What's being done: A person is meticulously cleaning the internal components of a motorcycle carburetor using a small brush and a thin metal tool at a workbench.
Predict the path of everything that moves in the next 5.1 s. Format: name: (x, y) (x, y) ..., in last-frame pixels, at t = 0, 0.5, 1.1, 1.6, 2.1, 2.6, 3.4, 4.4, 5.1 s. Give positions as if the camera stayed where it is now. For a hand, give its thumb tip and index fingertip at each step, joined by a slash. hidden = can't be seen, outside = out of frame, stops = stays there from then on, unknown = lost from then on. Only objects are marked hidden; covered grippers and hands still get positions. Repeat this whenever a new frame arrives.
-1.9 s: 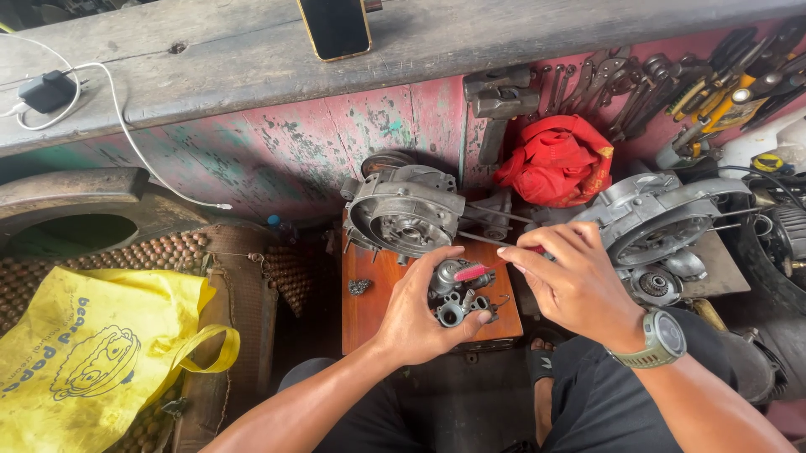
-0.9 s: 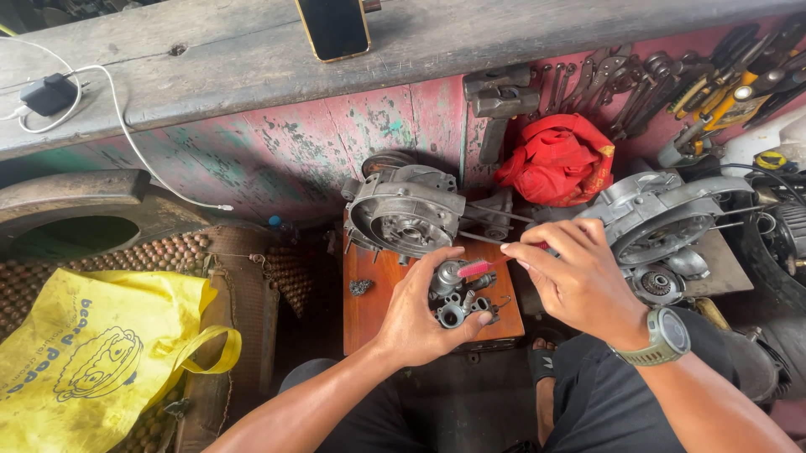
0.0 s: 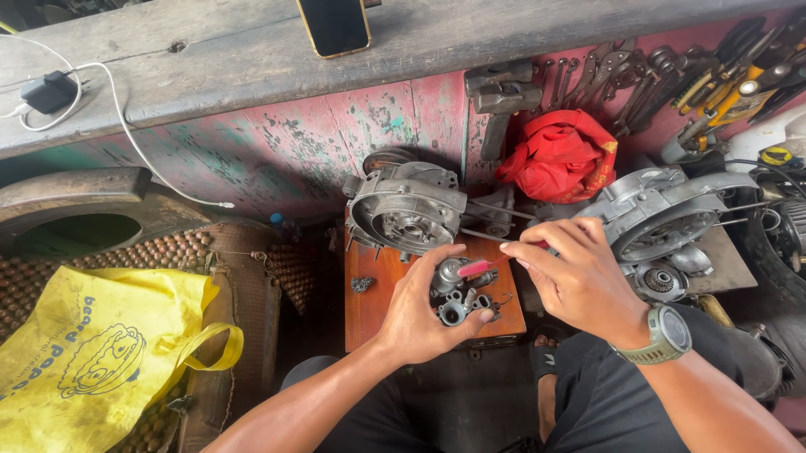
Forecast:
pink toothbrush: (485, 266) (480, 270) (481, 270) (478, 274) (483, 269) (480, 271) (476, 280) (480, 273) (483, 270)

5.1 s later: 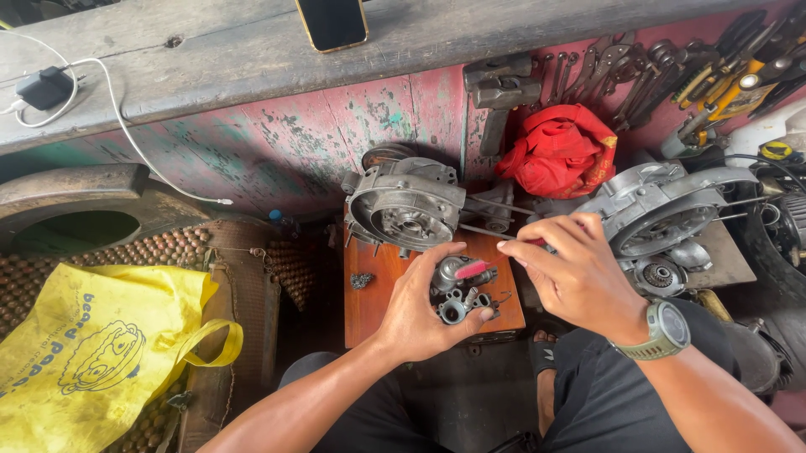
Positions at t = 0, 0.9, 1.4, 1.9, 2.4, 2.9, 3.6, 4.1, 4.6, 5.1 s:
pink toothbrush: (482, 266) (479, 272) (478, 272) (475, 280) (484, 266) (475, 278) (483, 265) (471, 280) (482, 269) (482, 267)
right hand: (523, 251)/(508, 254) (520, 257)/(503, 257) (517, 257)/(500, 257) (512, 264)/(495, 264) (524, 252)/(506, 251) (512, 263)/(495, 263) (525, 250)/(507, 249) (511, 265)/(490, 263) (521, 255)/(501, 252) (521, 253)/(504, 252)

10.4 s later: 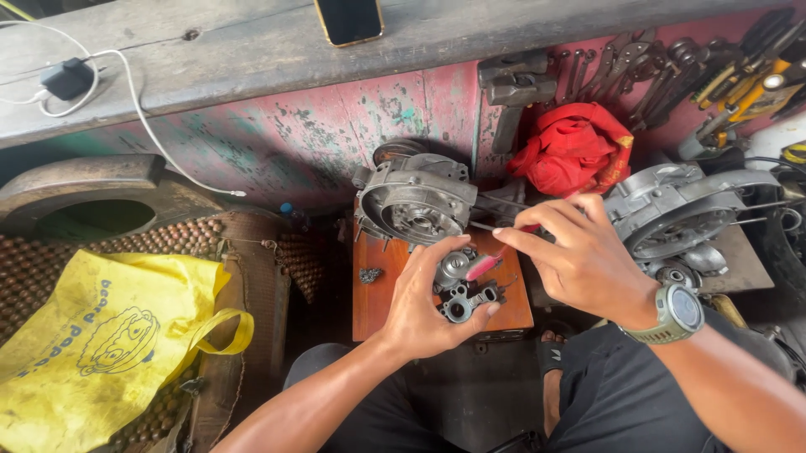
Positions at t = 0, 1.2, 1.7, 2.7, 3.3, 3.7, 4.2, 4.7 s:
pink toothbrush: (491, 260) (474, 244) (475, 234) (481, 245) stops
small metal carburetor: (462, 287) (449, 273) (446, 273) (450, 277) stops
left hand: (495, 309)/(466, 235) (482, 283)/(447, 228) (478, 281)/(440, 229) (483, 287)/(444, 232) stops
right hand: (530, 237)/(505, 238) (509, 212)/(483, 216) (514, 208)/(487, 207) (498, 222)/(490, 223) (500, 219)/(491, 221) (504, 217)/(493, 218) (505, 216)/(493, 218) (501, 222)/(488, 222)

